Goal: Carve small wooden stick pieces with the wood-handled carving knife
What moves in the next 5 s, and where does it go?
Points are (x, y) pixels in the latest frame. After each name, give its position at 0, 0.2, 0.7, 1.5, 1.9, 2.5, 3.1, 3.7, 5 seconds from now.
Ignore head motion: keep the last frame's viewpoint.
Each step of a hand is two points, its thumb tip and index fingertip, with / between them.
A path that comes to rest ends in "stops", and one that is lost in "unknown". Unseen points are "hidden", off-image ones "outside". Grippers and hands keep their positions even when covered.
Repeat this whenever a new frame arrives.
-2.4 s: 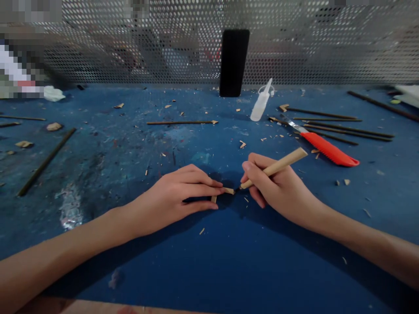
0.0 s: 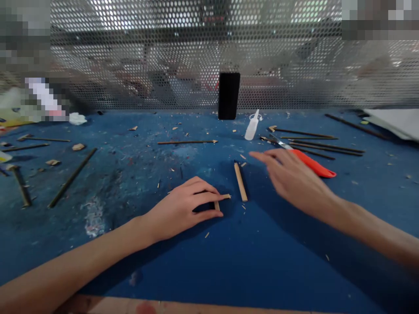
red utility knife: (308, 161) (299, 157) (261, 173) (261, 188) (248, 203) stops
small angled wooden stick piece: (223, 197) (221, 196) (215, 189) (220, 190) (219, 190) (219, 189) stops
left hand: (220, 214)/(226, 201) (216, 203)/(223, 193) (212, 193)/(214, 185) (219, 199)/(220, 194) (217, 200)/(219, 195) (215, 199)/(217, 194) (216, 198)/(219, 192) (216, 199)/(219, 192) (214, 195)/(222, 189)
right hand: (272, 168)/(254, 153) (297, 160)/(303, 156) (250, 184)/(257, 191) (267, 202)/(256, 183) (258, 222)/(248, 193) (257, 225)/(245, 194) (257, 223)/(246, 195) stops

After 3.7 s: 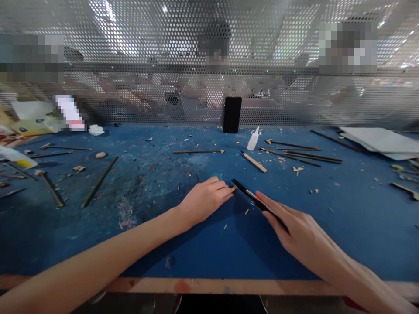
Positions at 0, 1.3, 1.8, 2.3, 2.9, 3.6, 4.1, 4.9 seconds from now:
red utility knife: (257, 201) (254, 202) (256, 203) (255, 204) (254, 200) (257, 201) (249, 196) (259, 201)
right hand: (268, 213)/(256, 192) (267, 212)/(255, 192) (268, 216)/(258, 196) (269, 218)/(257, 195) (266, 210)/(254, 190) (269, 211)/(256, 191) (259, 206)/(248, 187) (271, 215)/(260, 191)

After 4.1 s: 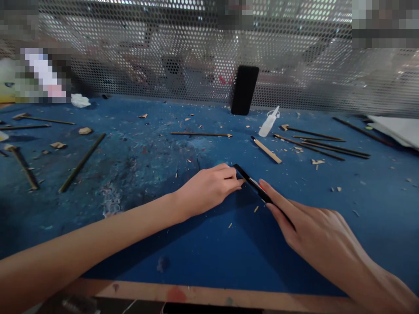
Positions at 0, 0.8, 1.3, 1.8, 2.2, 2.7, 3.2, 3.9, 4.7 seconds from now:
red utility knife: (263, 194) (274, 199) (271, 196) (269, 196) (269, 195) (270, 196) (265, 186) (278, 164) (304, 149)
small angled wooden stick piece: (242, 181) (243, 180) (241, 180) (242, 180) (242, 181) (243, 180) (246, 178) (249, 190) (254, 188)
left hand: (239, 188)/(245, 184) (241, 186)/(240, 188) (241, 187)/(241, 188) (242, 187)/(242, 188) (242, 187)/(242, 187) (243, 187)/(244, 187) (244, 189)/(247, 189) (243, 190)/(258, 182) (244, 191)/(254, 186)
right hand: (275, 207)/(263, 182) (288, 217)/(277, 188) (286, 211)/(271, 184) (283, 210)/(270, 185) (283, 209)/(270, 185) (283, 209)/(269, 184) (275, 197)/(262, 174) (282, 168)/(275, 151) (285, 158)/(283, 151)

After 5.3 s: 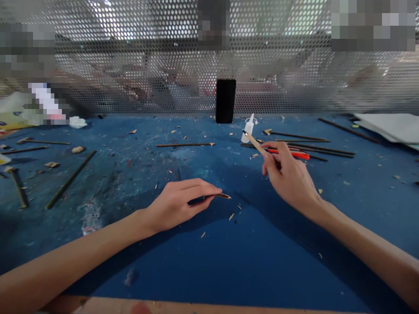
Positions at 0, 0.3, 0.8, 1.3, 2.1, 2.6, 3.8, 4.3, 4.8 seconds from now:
wood-handled carving knife: (258, 147) (247, 166) (260, 160) (255, 168) (251, 172) (254, 177) (245, 169) (254, 178) (252, 175)
small angled wooden stick piece: (221, 195) (222, 196) (221, 195) (223, 190) (220, 193) (220, 193) (217, 195) (215, 194) (216, 188)
left hand: (211, 197)/(223, 193) (209, 196)/(219, 194) (210, 195)/(220, 193) (211, 192)/(224, 189) (211, 194)/(221, 191) (211, 195)/(220, 192) (214, 201)/(214, 195) (212, 197)/(215, 190) (212, 193)/(217, 188)
right hand: (265, 157)/(261, 147) (260, 167)/(253, 171) (256, 161)/(254, 160) (234, 166)/(241, 181) (231, 171)/(237, 183) (230, 178)/(236, 186) (226, 170)/(235, 184) (230, 180)/(235, 186) (231, 175)/(235, 181)

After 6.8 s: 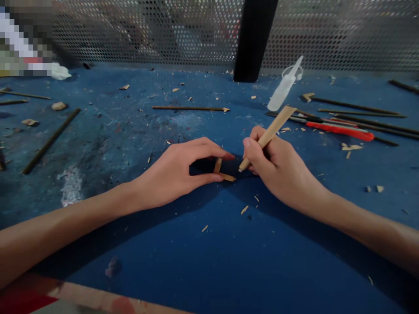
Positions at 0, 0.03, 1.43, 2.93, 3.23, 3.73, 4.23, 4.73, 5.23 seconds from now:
wood-handled carving knife: (265, 140) (265, 139) (285, 157) (267, 144) (263, 147) (290, 144) (292, 152) (292, 154) (292, 156)
left hand: (223, 178)/(232, 159) (222, 178)/(233, 160) (218, 175)/(228, 174) (222, 177)/(229, 160) (218, 175)/(230, 172) (218, 173)/(227, 164) (218, 175)/(227, 167) stops
right hand: (241, 141)/(253, 158) (241, 142)/(252, 159) (245, 161)/(257, 172) (236, 157)/(253, 172) (235, 158)/(252, 173) (251, 148)/(266, 166) (251, 156)/(264, 170) (247, 161)/(257, 173) (249, 159)/(259, 171)

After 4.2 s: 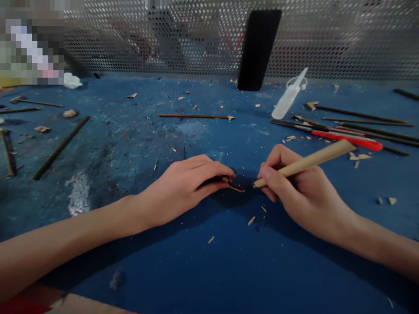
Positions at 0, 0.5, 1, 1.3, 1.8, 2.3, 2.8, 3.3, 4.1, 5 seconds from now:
wood-handled carving knife: (302, 165) (301, 167) (301, 168) (303, 167) (303, 166) (298, 163) (285, 157) (293, 168) (291, 196) (290, 199)
small angled wooden stick piece: (232, 186) (232, 187) (232, 186) (233, 186) (233, 186) (232, 186) (233, 187) (231, 188) (225, 189) (225, 192)
left hand: (225, 185)/(234, 177) (225, 184)/(235, 178) (226, 185)/(236, 179) (225, 184)/(235, 178) (225, 184)/(235, 179) (225, 183)/(235, 179) (227, 185)/(236, 181) (224, 181)/(236, 180) (224, 180)/(241, 169) (231, 184)/(238, 175)
right hand: (259, 166)/(272, 182) (254, 172)/(265, 184) (257, 170)/(267, 183) (259, 170)/(267, 182) (259, 169)/(268, 181) (256, 167)/(266, 180) (251, 166)/(264, 177) (250, 183)/(263, 186) (248, 203)/(257, 205) (244, 207)/(255, 206)

